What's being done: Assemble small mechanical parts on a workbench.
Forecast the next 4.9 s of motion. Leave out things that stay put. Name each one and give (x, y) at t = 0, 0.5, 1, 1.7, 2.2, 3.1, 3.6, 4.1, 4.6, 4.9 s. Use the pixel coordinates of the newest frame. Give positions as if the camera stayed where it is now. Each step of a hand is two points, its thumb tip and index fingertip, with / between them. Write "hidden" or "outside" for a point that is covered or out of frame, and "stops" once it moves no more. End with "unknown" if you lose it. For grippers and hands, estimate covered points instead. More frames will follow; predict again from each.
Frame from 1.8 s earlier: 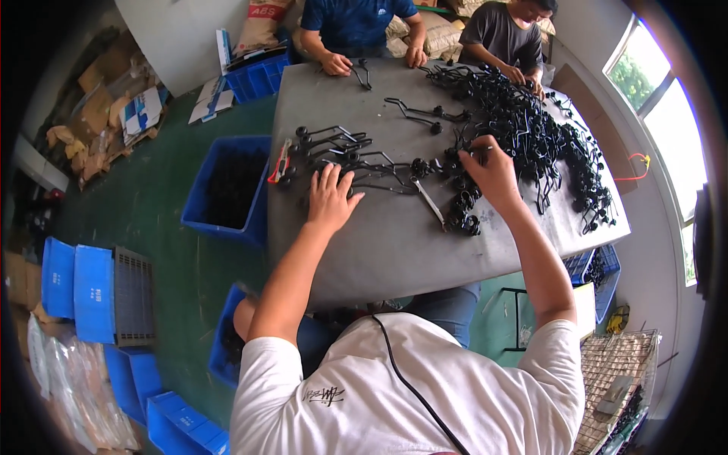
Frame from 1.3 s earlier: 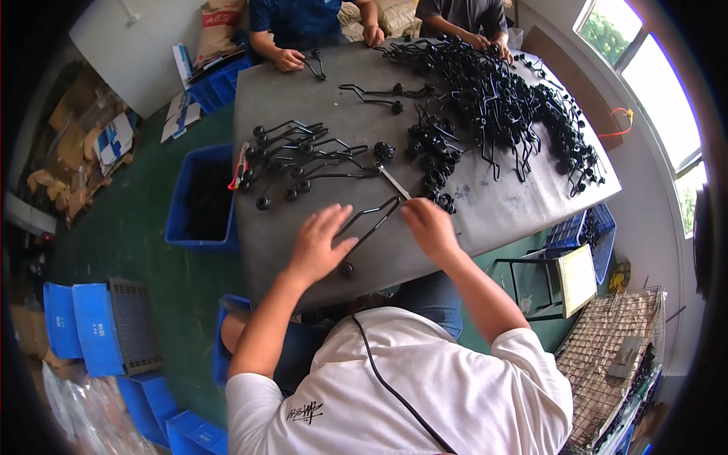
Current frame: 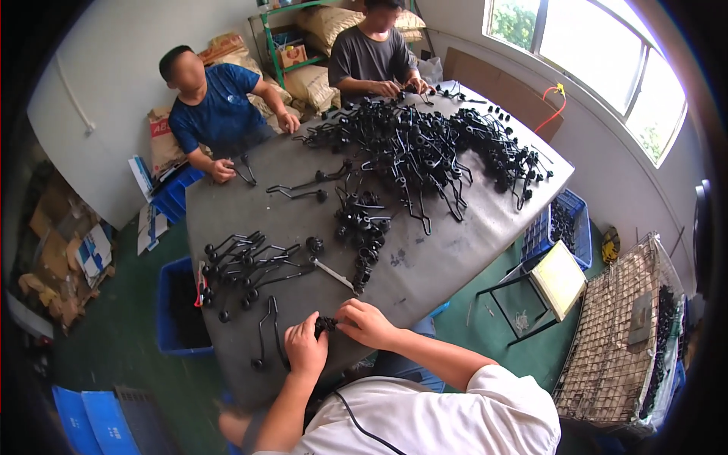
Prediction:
black V-shaped wire frame with round ends: (271, 332) (271, 332) (271, 332) (271, 332) (279, 331) (289, 333) stops
black metal clamp with bolt: (325, 325) (324, 320) (325, 320) (323, 320) (321, 321) (295, 332) (294, 323) (294, 323) (289, 330) (289, 330)
left hand: (323, 331)/(316, 314) (323, 327)/(315, 309) (324, 328)/(317, 310) (325, 328)/(314, 309) (279, 343)/(265, 328) (298, 341)/(287, 334) (293, 336)/(281, 327) (299, 335)/(286, 319) stops
right hand: (337, 326)/(340, 322) (337, 321)/(333, 311) (337, 317)/(338, 312) (353, 310)/(344, 291) (334, 321)/(320, 303) (311, 329)/(293, 319) (306, 324)/(293, 310) (307, 327)/(296, 312) (348, 307)/(344, 295) (336, 310)/(337, 305)

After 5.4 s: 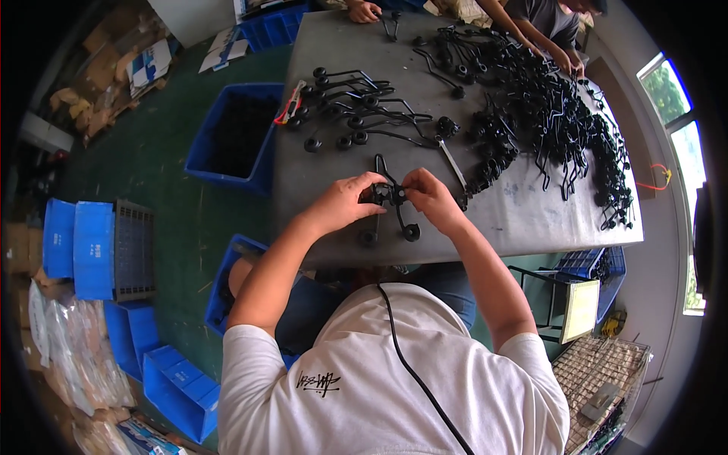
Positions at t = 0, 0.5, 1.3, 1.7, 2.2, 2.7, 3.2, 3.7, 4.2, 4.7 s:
black round clamp washer: (463, 204) (463, 204) (463, 204) (463, 204) (459, 201) (408, 203) (407, 211) (396, 199) (397, 202) hidden
left hand: (381, 211)/(384, 183) (375, 211)/(378, 182) (377, 205)/(374, 169) (376, 202)/(352, 174) (370, 198)/(355, 194) (365, 195)/(358, 200) (374, 198)/(366, 203) stops
right hand: (404, 194)/(404, 186) (396, 196)/(399, 190) (405, 191)/(404, 186) (400, 188)/(390, 189) (450, 201)/(465, 195) (404, 209)/(406, 194) (404, 221)/(409, 205) (396, 211)/(397, 192) (396, 213)/(397, 195) (427, 211)/(431, 198)

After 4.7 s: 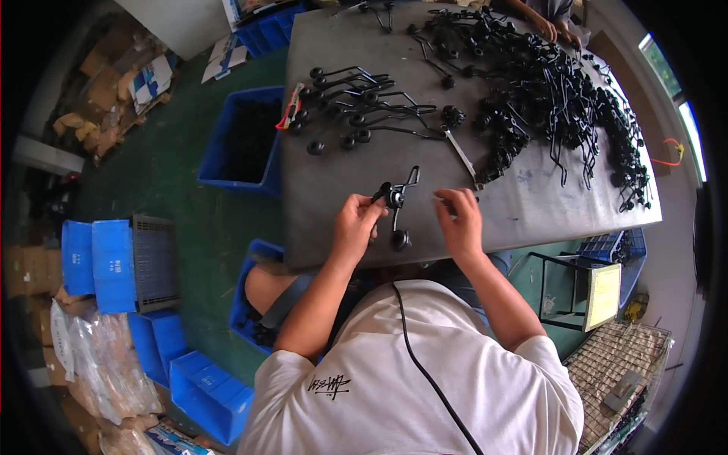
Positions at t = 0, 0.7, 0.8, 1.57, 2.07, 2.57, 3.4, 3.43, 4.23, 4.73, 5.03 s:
silver wrench: (462, 157) (462, 157) (462, 157) (462, 157) (462, 157) (462, 157) (464, 144) (465, 147) (430, 234) (430, 169) (451, 208)
small black nut: (477, 199) (414, 206) (413, 205) hidden hidden hidden hidden hidden hidden hidden hidden
left hand: (383, 199)/(378, 204) (387, 202)/(378, 207) (388, 203)/(378, 207) (390, 206)/(380, 209) (390, 204)/(379, 207) (389, 207)/(378, 207) (385, 209)/(365, 194) (385, 210)/(365, 194) (385, 217)/(370, 195) stops
right hand: (437, 206)/(440, 192) (412, 213)/(412, 202) (413, 213)/(412, 201) (408, 206)/(420, 207) (413, 202)/(420, 205) (409, 203)/(419, 208) (457, 149)/(467, 139) (458, 151)/(468, 142) (419, 222)/(420, 213) (428, 163)/(427, 172) (435, 200)/(435, 198)

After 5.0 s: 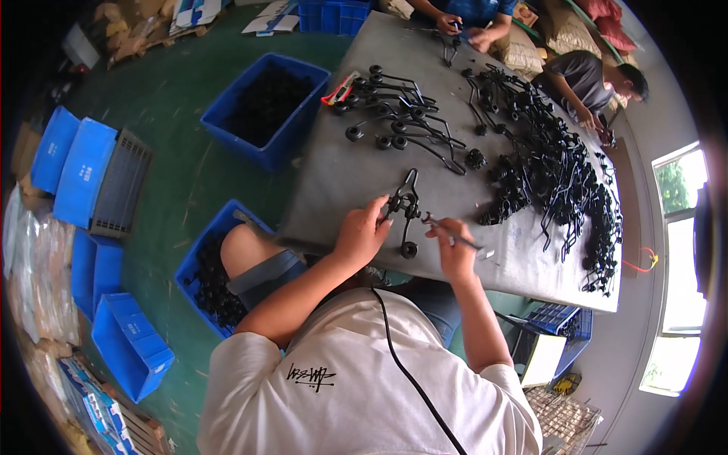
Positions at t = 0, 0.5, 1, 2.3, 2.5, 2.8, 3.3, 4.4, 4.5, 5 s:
black V-shaped wire frame with round ends: (406, 209) (383, 207) hidden hidden hidden hidden hidden hidden hidden hidden
black metal clamp with bolt: (404, 205) (381, 199) hidden hidden hidden hidden hidden hidden hidden hidden
silver wrench: (453, 234) (487, 203) (478, 201) stops
black V-shaped wire frame with round ends: (431, 150) (431, 150) (434, 139) (375, 194) (370, 189) (365, 182) (357, 180) stops
black metal clamp with bolt: hidden hidden hidden (484, 211) (487, 205) (469, 194) (423, 221) (428, 217) (430, 218) (436, 217)
left hand: (390, 223)/(386, 197) (358, 217)/(353, 194) (209, 287)/(194, 284) (378, 212)/(372, 177) (372, 208)/(364, 174) (369, 201)/(359, 169) (420, 238)/(420, 207) (420, 224)/(429, 206) (421, 222)/(431, 205) (425, 218)/(436, 203)
right hand: (440, 223)/(441, 221) (468, 196)/(461, 200) (460, 158)/(472, 133) (488, 221)/(489, 208) (488, 215)/(491, 199) (465, 206)/(468, 198) (452, 211)/(450, 207) (440, 231)/(444, 222) (440, 231)/(446, 222) (444, 226)/(450, 216)

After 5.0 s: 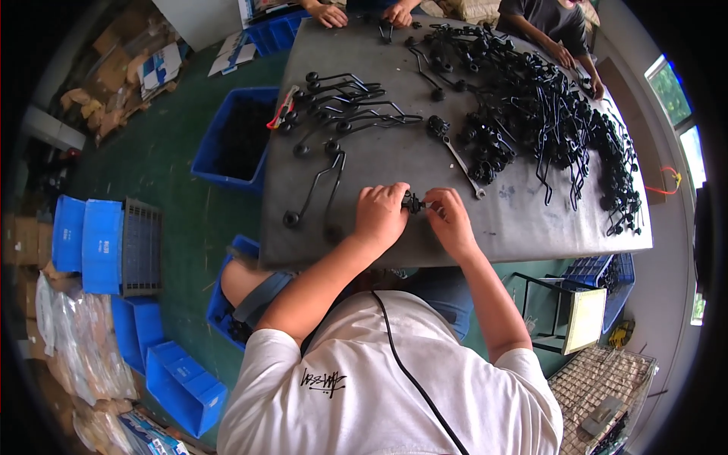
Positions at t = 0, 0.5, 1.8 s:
left hand: (401, 206)/(407, 188) (405, 202)/(409, 184) (319, 210)/(306, 188)
right hand: (422, 209)/(427, 197) (429, 202)/(431, 196) (412, 208)/(412, 183)

